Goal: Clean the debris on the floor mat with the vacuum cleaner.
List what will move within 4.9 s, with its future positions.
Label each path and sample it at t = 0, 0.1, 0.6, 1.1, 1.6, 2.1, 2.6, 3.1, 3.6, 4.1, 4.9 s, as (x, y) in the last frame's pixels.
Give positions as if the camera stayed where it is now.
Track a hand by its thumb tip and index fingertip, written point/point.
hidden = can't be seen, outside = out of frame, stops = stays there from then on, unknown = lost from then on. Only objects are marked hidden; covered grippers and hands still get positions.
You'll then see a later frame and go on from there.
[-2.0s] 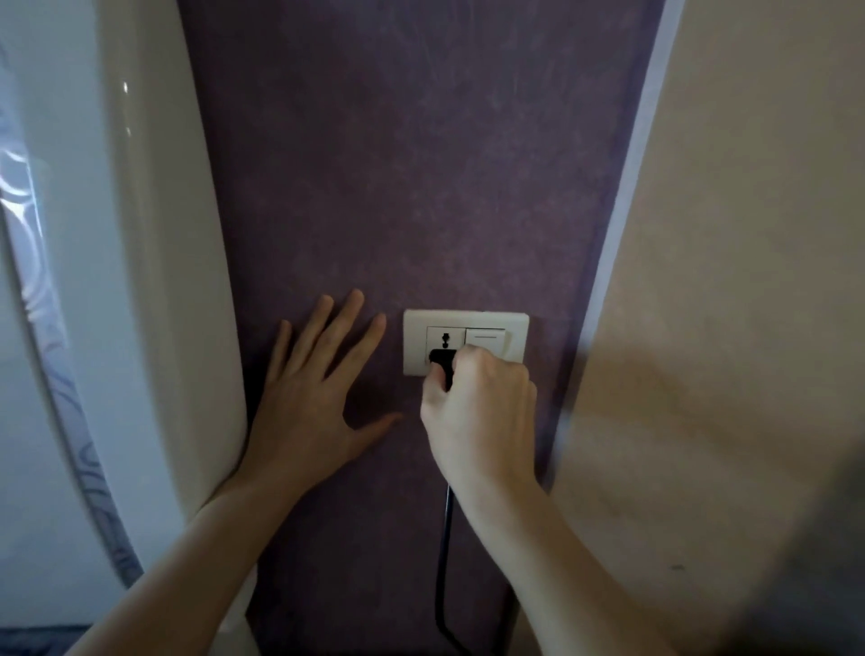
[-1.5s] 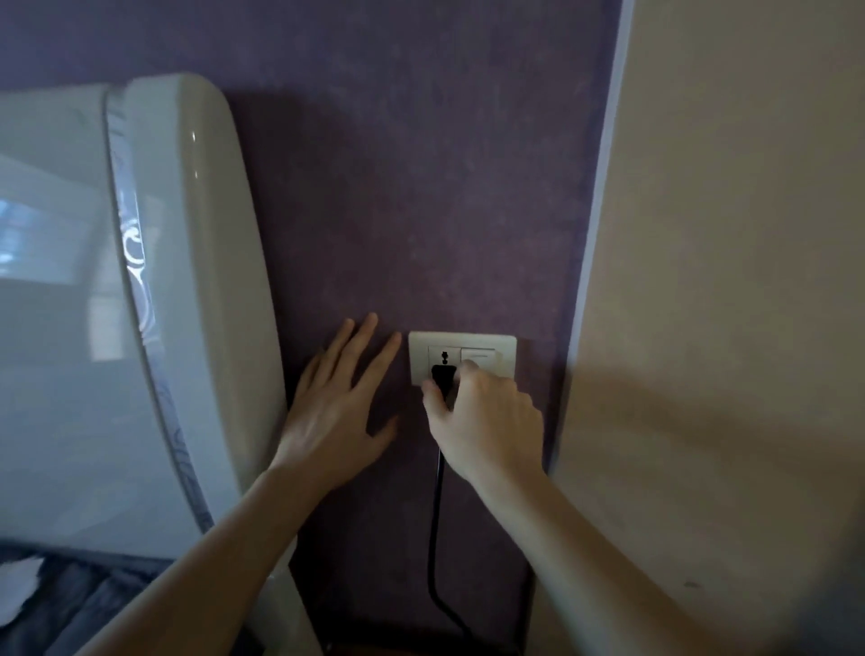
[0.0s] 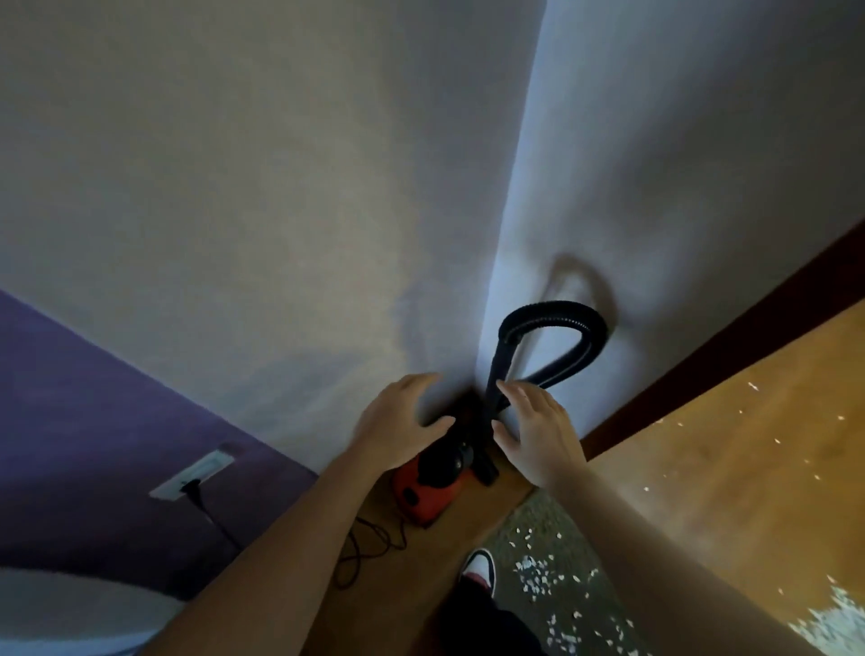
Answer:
red vacuum cleaner with black hose and wand: (495, 385) (495, 385) (515, 358) (525, 360) (539, 449) (606, 648) outside outside outside outside outside
left hand: (450, 417)/(438, 372) (476, 392)/(461, 354) (514, 353)/(516, 328) (532, 346)/(533, 325) (538, 389)/(527, 372) (579, 566)/(551, 497) outside outside outside outside outside
right hand: (495, 427)/(503, 387) (511, 409)/(522, 374) (494, 368)/(507, 360) (501, 363)/(507, 359) (512, 453)/(522, 440) (582, 654)/(580, 625) outside outside outside outside (439, 645)/(455, 637)

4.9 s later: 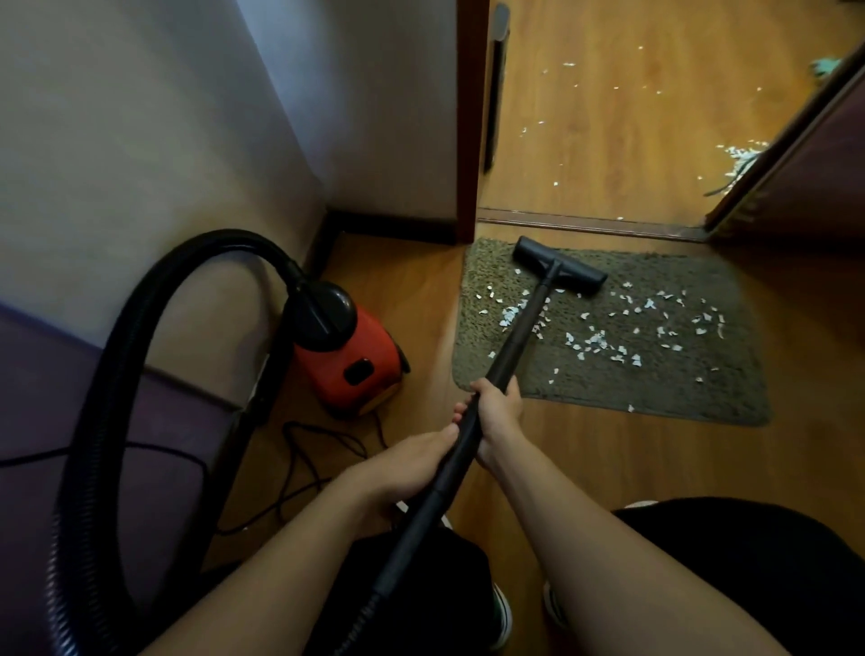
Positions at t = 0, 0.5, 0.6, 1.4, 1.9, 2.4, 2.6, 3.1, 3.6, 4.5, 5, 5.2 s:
red vacuum cleaner with black hose and wand: (497, 376) (491, 371) (488, 375) (482, 373) (495, 376) (503, 386) (497, 394) (483, 400) (455, 438) (543, 370) (594, 353) (591, 368)
left hand: (457, 423)/(467, 451) (385, 404)/(373, 367) (381, 400)/(369, 360) (387, 394)/(362, 356) (463, 414)/(449, 401) (488, 458)/(478, 453) (487, 446)/(479, 457) (459, 479)/(452, 490) (435, 518)/(429, 519) (546, 439)/(540, 443) (601, 412)/(594, 418) (597, 432)/(593, 434)
right hand: (471, 393)/(484, 378) (461, 395)/(480, 374) (458, 395)/(482, 371) (452, 395)/(473, 374) (469, 388)/(480, 379) (473, 397)/(499, 382) (469, 407)/(495, 389) (452, 417)/(480, 397) (417, 458)/(461, 430) (514, 389)/(530, 377) (565, 367)/(572, 364) (560, 385)/(567, 381)

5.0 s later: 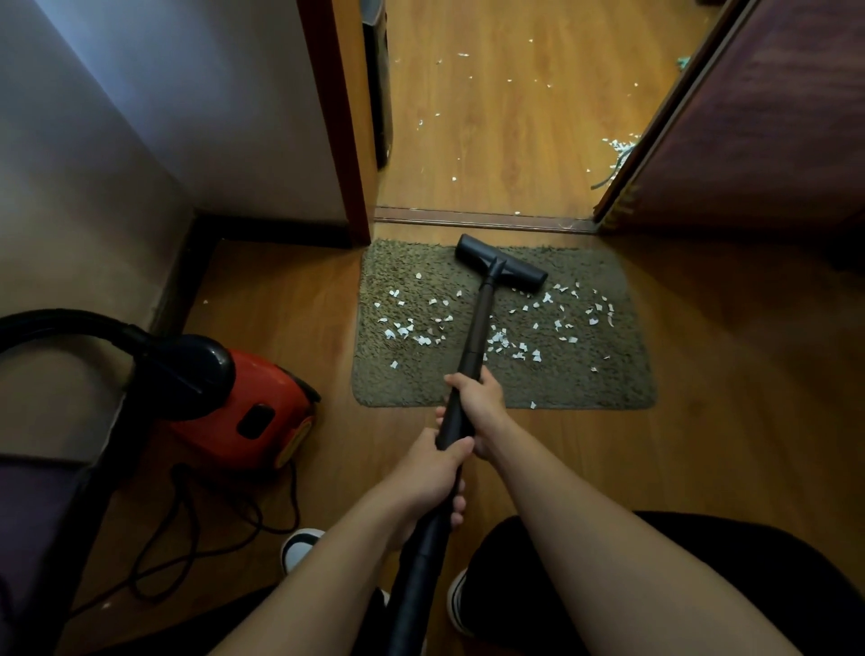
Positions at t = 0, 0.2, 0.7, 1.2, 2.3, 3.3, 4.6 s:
red vacuum cleaner with black hose and wand: (469, 368) (464, 386) (434, 472) (398, 523) (550, 454) (404, 502) (353, 429)
left hand: (470, 438)/(465, 443) (461, 463)/(459, 465) (409, 594)/(406, 575) outside/(362, 645) (543, 553)/(534, 546) (373, 650)/(374, 633) (335, 525)/(337, 521)
right hand: (446, 383)/(455, 377) (440, 403)/(451, 396) (403, 489)/(421, 466) (361, 533)/(405, 496) (511, 464)/(519, 457) (371, 513)/(408, 481) (331, 446)/(351, 427)

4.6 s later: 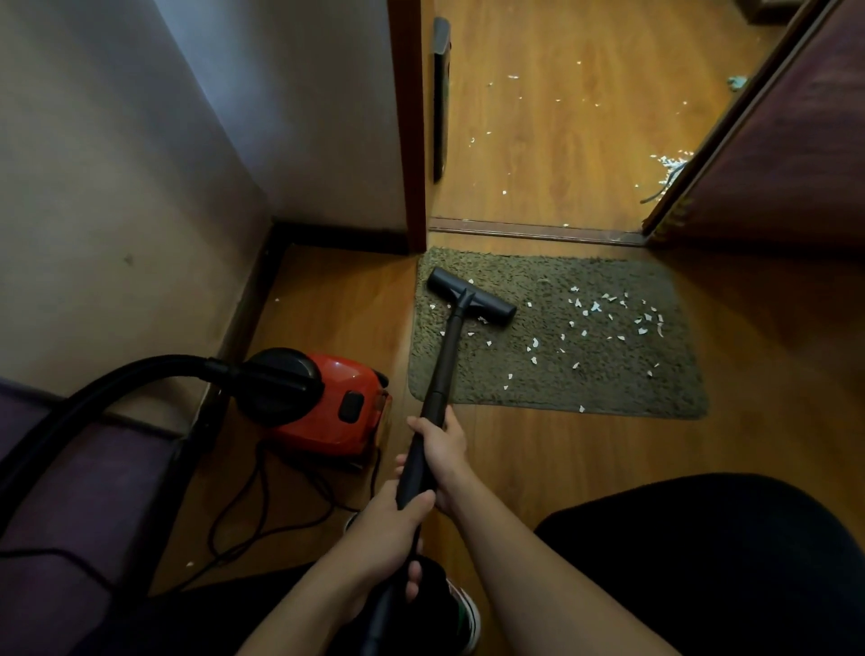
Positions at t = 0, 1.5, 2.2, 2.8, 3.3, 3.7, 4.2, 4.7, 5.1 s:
red vacuum cleaner with black hose and wand: (434, 407) (423, 478) (477, 400) (461, 376) (418, 428) (404, 451) (434, 401) (496, 363) (510, 382)
left hand: (427, 484)/(428, 482) (401, 594)/(392, 564) (476, 478)/(472, 476) (463, 452)/(463, 453) (410, 518)/(408, 510) (391, 553)/(387, 539) (431, 482)/(428, 475) (498, 432)/(495, 433) (507, 457)/(504, 459)
right hand: (411, 424)/(424, 410) (393, 495)/(425, 469) (452, 418)/(460, 412) (437, 399)/(443, 391) (394, 448)/(402, 435) (380, 471)/(388, 455) (412, 420)/(421, 410) (469, 380)/(478, 377) (480, 399)/(487, 397)

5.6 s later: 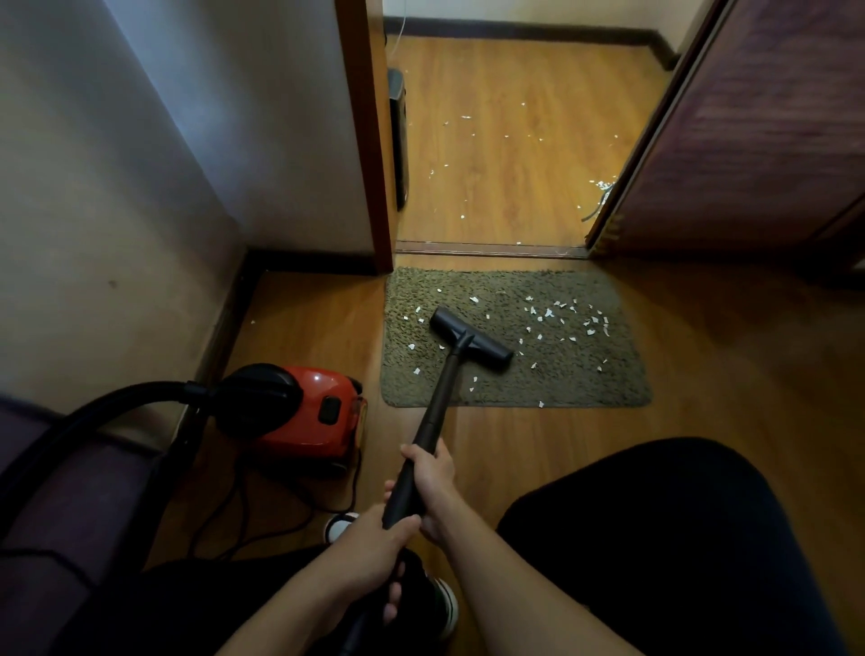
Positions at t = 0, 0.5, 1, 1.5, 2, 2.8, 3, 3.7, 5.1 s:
red vacuum cleaner with black hose and wand: (428, 431) (456, 462) (508, 410) (539, 361) (548, 350) (517, 453) (531, 464) (595, 407) (524, 415)
left hand: (416, 512)/(414, 504) (438, 554)/(435, 546) (504, 478)/(499, 479) (544, 411)/(544, 414) (552, 396)/(551, 401) (510, 534)/(503, 530) (524, 547)/(511, 535) (597, 466)/(590, 468) (514, 474)/(501, 481)
right hand: (403, 452)/(415, 442) (426, 481)/(442, 467) (479, 427)/(488, 419) (513, 377)/(519, 373) (520, 365)/(526, 362) (487, 465)/(503, 454) (502, 473)/(509, 469) (563, 417)/(567, 418) (491, 427)/(499, 431)

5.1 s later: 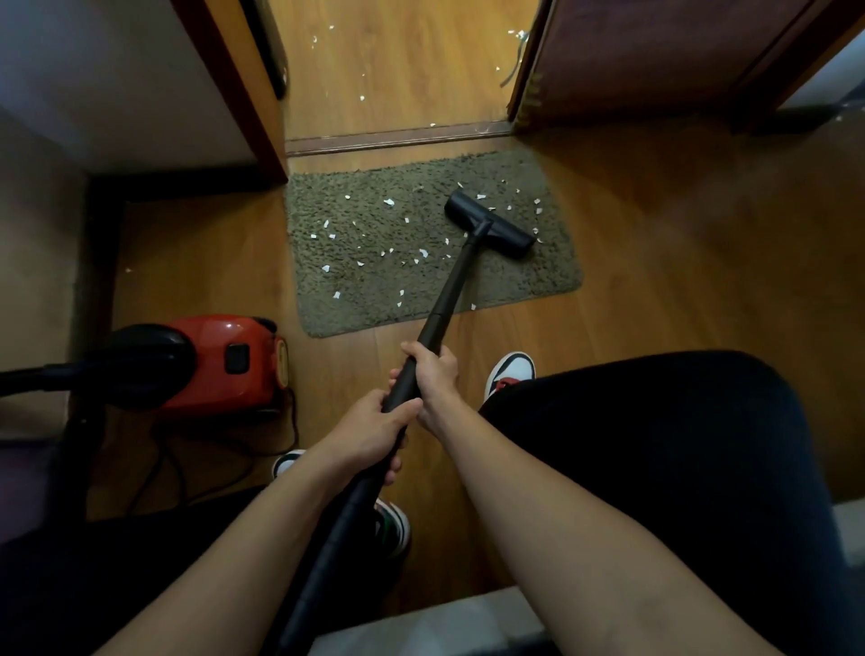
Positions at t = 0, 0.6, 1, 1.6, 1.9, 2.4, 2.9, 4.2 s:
red vacuum cleaner with black hose and wand: (432, 333) (418, 356) (448, 298) (464, 257) (431, 281) (341, 342) (342, 309) (370, 271)
left hand: (422, 400)/(412, 408) (405, 431)/(395, 427) (440, 359)/(434, 362) (459, 310)/(455, 320) (425, 340)/(423, 346) (336, 420)/(336, 428) (339, 375)/(342, 386) (370, 330)/(371, 339)
right hand: (402, 351)/(413, 353) (391, 373)/(406, 361) (423, 316)/(429, 313) (437, 277)/(445, 276) (405, 301)/(414, 300) (316, 365)/(325, 358) (323, 333)/(332, 331) (351, 294)/(360, 293)

